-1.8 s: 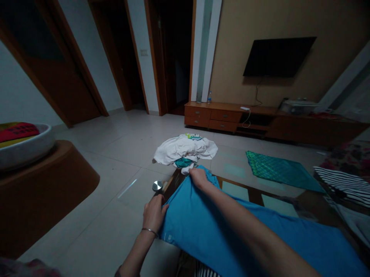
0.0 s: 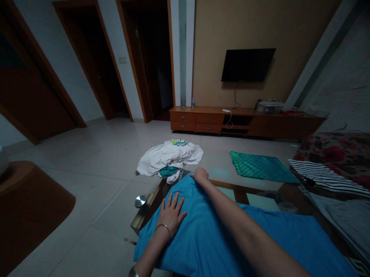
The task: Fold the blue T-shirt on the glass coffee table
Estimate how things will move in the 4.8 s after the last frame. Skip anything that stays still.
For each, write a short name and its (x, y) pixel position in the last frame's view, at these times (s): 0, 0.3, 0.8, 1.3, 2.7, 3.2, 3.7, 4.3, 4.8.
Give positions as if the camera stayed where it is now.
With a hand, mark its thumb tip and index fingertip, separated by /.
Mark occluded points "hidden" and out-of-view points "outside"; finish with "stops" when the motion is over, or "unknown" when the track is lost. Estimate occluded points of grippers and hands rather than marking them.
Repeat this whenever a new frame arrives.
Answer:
blue T-shirt: (220, 237) (219, 236) (220, 235) (230, 235) (243, 235) (251, 249) (250, 249) (246, 243) (241, 239)
left hand: (185, 212)/(184, 198) (185, 210)/(184, 197) (185, 206)/(183, 193) (185, 204)/(185, 192) (204, 196)/(202, 185) (157, 222)/(146, 224) (160, 219)/(152, 216) (204, 210)/(204, 200) (202, 195)/(202, 188)
right hand: (192, 174)/(196, 173) (190, 168)/(191, 165) (194, 176)/(194, 174) (237, 205)/(235, 192) (324, 241)/(319, 225) outside outside (340, 245)/(328, 229) (319, 224)/(322, 217)

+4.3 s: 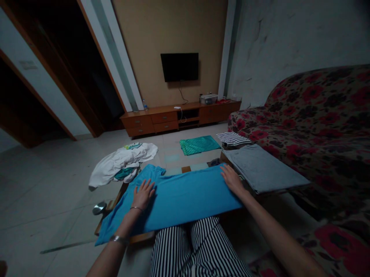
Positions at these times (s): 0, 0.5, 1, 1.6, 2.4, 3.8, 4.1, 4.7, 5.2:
blue T-shirt: (182, 197) (184, 198) (188, 195) (185, 187) (180, 186) (174, 188) (173, 187) (175, 189) (170, 189)
left hand: (153, 191)/(154, 184) (153, 182)/(154, 177) (150, 170)/(146, 169) (147, 162)/(145, 162) (148, 187)/(146, 178) (153, 191)/(152, 182) (153, 194)/(152, 182) unknown
right hand: (223, 173)/(221, 168) (222, 169)/(225, 164) (220, 166)/(222, 166) (219, 156)/(220, 154) (216, 164)/(215, 160) (165, 162)/(165, 160) (145, 164)/(148, 165) (144, 168)/(141, 166) (146, 165)/(145, 164)

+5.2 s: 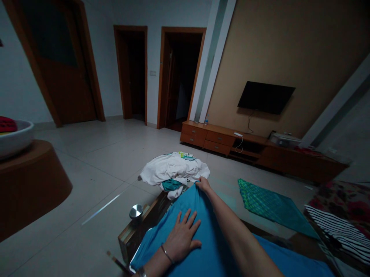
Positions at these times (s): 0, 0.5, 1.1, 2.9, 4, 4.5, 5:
blue T-shirt: (223, 254) (225, 259) outside outside outside outside outside
left hand: (202, 249)/(203, 222) (202, 248)/(204, 223) (202, 248)/(205, 232) (204, 255)/(210, 257) (211, 275)/(209, 267) (191, 238)/(188, 220) (189, 237)/(187, 218)
right hand: (197, 184)/(197, 184) (195, 183)/(194, 181) (213, 266)/(207, 265) unknown

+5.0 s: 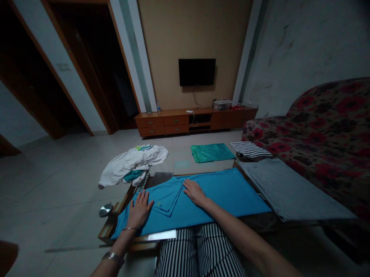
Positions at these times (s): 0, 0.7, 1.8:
left hand: (152, 202)/(149, 193) (147, 200)/(146, 191) (180, 183)/(182, 178)
right hand: (185, 191)/(183, 184) (234, 169)/(233, 165) (240, 188)/(239, 183)

